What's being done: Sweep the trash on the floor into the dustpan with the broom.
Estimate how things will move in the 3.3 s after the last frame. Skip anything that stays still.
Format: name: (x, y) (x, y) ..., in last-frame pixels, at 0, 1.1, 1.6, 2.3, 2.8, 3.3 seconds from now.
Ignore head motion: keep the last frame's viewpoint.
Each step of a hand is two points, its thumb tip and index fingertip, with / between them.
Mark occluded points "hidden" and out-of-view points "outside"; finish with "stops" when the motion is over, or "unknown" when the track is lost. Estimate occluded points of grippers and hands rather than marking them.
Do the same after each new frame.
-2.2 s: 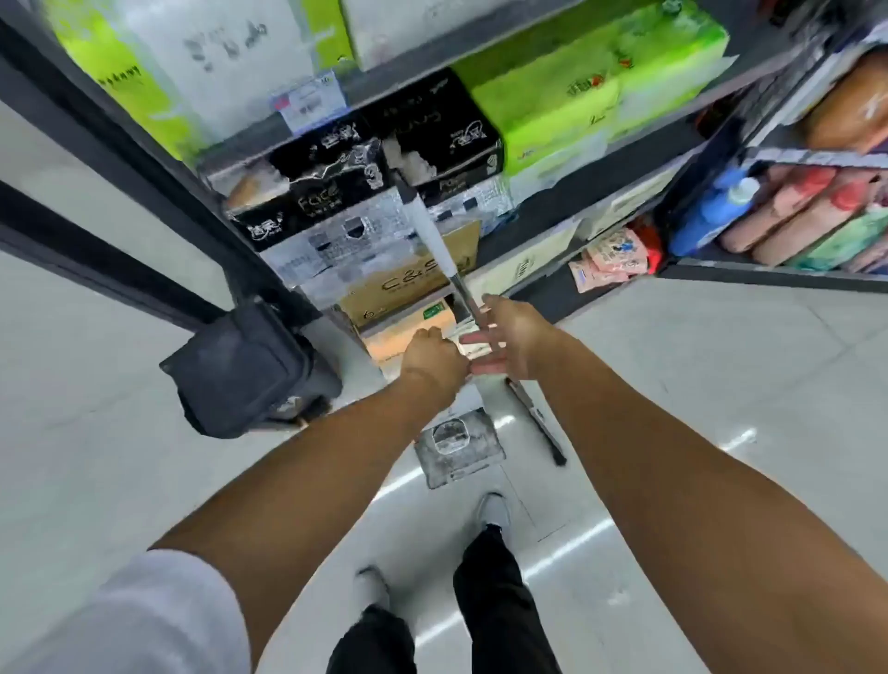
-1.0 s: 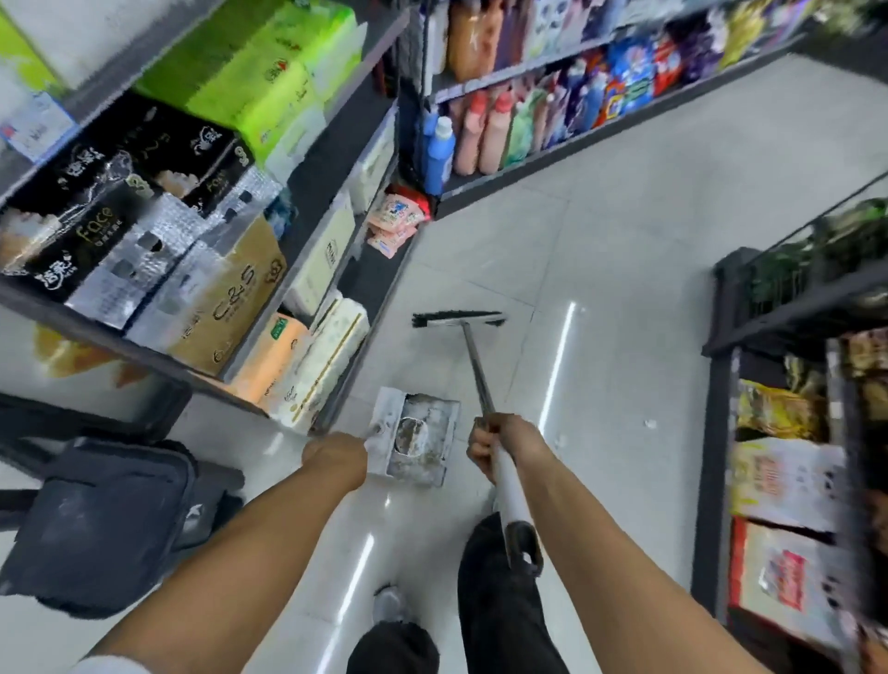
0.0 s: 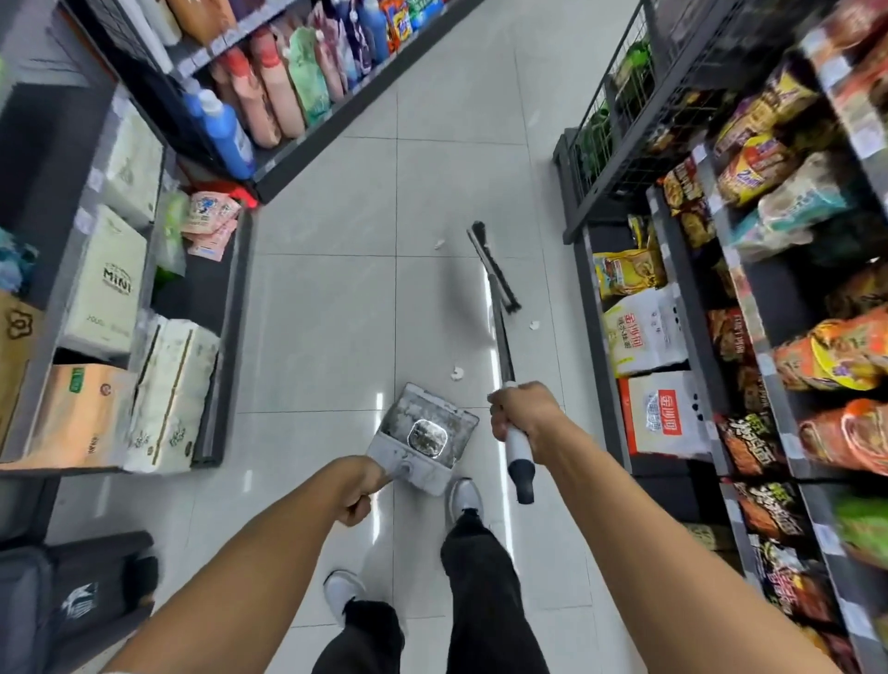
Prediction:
broom with grey handle and black bristles: (504, 350) (503, 355) (543, 475) (569, 445) (527, 520) (512, 628)
grey long-handled dustpan: (423, 439) (405, 424) (393, 563) (444, 521) (377, 595) (327, 650)
left hand: (381, 484)/(372, 497) (374, 485)/(381, 494) (327, 606)/(341, 614) (399, 581)/(404, 605) (358, 648)/(333, 673) outside
right hand: (497, 411)/(497, 400) (563, 415)/(562, 421) (605, 525)/(613, 542) (565, 496)/(567, 490) (548, 572)/(551, 584) outside

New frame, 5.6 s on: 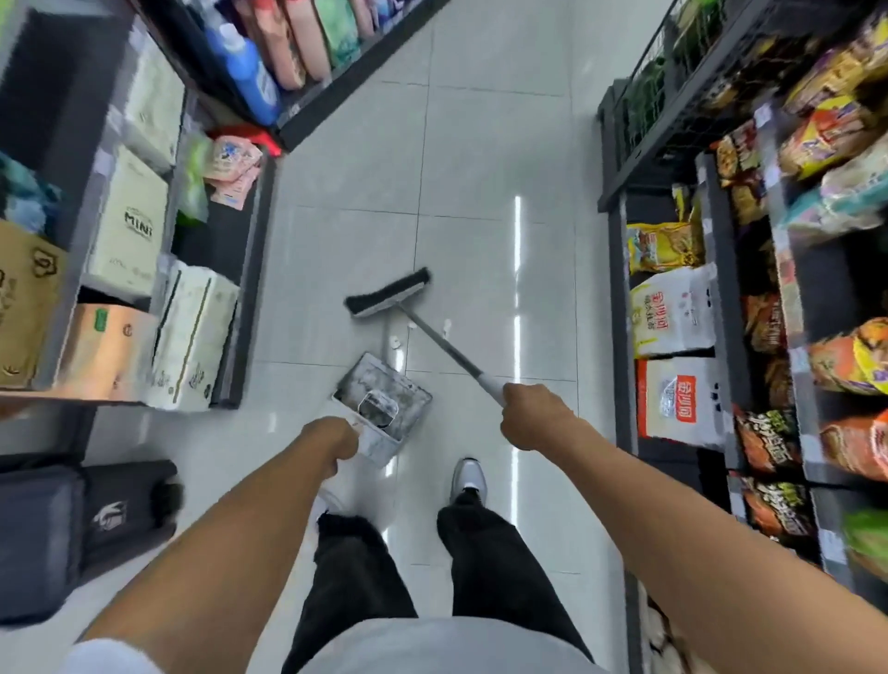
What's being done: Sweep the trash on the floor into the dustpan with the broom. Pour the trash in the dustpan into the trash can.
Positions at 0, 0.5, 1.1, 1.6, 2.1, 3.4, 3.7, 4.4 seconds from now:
broom with grey handle and black bristles: (451, 350) (546, 344) (489, 367) (475, 392) (472, 402) (401, 418) (303, 526) (15, 610)
grey long-handled dustpan: (377, 407) (395, 405) (414, 402) (397, 408) (406, 423) (343, 468) (231, 624) outside
right hand: (519, 413)/(499, 386) (656, 368)/(635, 358) (529, 439)/(526, 439) (520, 467)/(517, 479) (524, 467)/(524, 482) (485, 433)/(485, 455) (362, 485)/(362, 504) (66, 525)/(25, 549)

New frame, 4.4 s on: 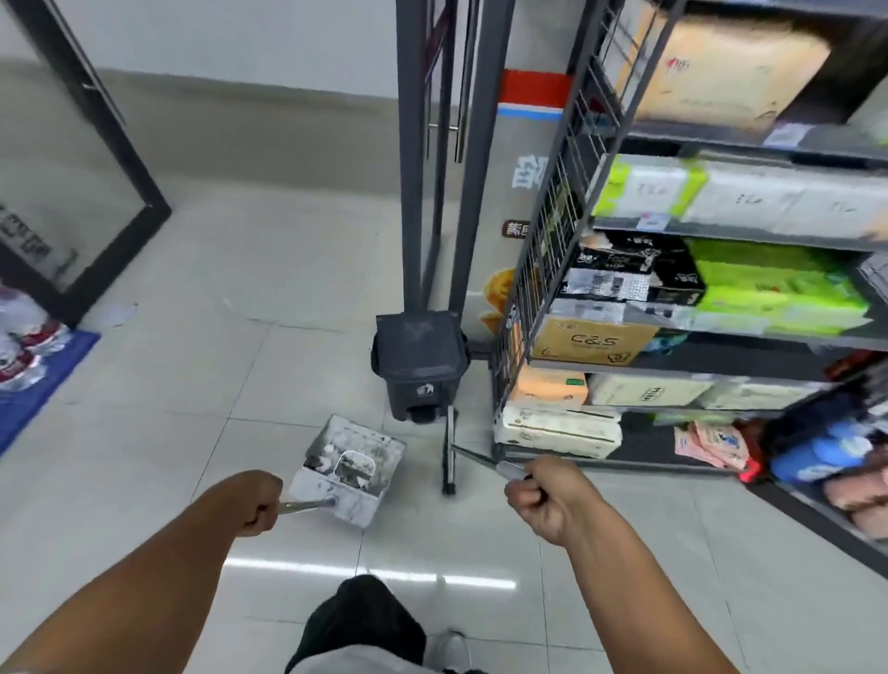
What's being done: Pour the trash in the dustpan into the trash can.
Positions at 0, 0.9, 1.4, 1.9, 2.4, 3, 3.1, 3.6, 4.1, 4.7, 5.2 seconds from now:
broom with grey handle and black bristles: (483, 460) (482, 375) (475, 357) (474, 371) (477, 376) (477, 377) (478, 377) (482, 374) (487, 360) (486, 338) (485, 338)
grey long-handled dustpan: (348, 470) (352, 384) (349, 355) (325, 322) (373, 287) (423, 296) (434, 293) (456, 279) (445, 266) (455, 254) (455, 253)
left hand: (270, 503)/(271, 507) (269, 404)/(275, 407) (260, 363)/(268, 361) (192, 327)/(205, 334) (256, 303)/(260, 307) (293, 298)/(291, 317) (304, 303)/(303, 323) (342, 296)/(328, 301) (357, 220)/(350, 234) (370, 195)/(365, 207) (360, 195)/(355, 209)
right hand: (533, 483)/(522, 466) (506, 372)/(494, 364) (485, 354)/(481, 354) (478, 375)/(473, 374) (480, 384)/(478, 379) (482, 387)/(481, 382) (486, 390)/(483, 384) (498, 392)/(492, 387) (508, 378)/(502, 376) (507, 357)/(501, 353) (502, 351)/(499, 346)

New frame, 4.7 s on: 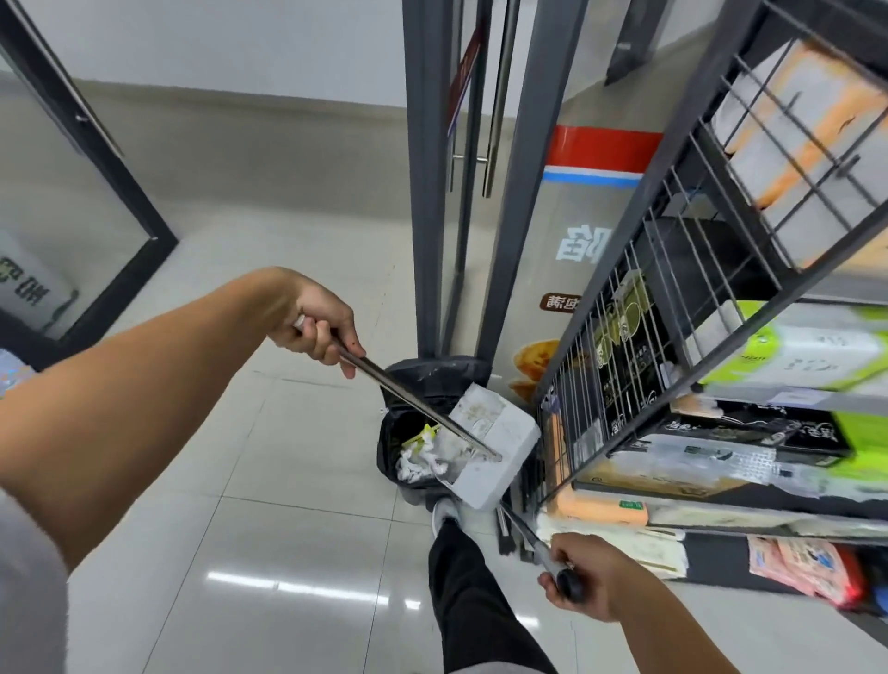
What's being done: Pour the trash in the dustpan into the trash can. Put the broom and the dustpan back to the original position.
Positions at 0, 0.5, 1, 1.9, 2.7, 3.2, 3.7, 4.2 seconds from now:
broom with grey handle and black bristles: (526, 532) (524, 539) (527, 567) outside outside outside (825, 562) (788, 569)
grey long-handled dustpan: (481, 445) (482, 447) (438, 515) outside outside (710, 650) (710, 619) (701, 627)
left hand: (355, 354)/(346, 374) (339, 359)/(331, 385) (266, 445)/(258, 479) outside outside (694, 655)/(675, 658) (720, 667)/(723, 673) outside
right hand: (557, 574)/(548, 560) (550, 569)/(545, 554) (546, 570)/(552, 562) outside outside outside (796, 482)/(794, 497) (733, 469)/(745, 472)

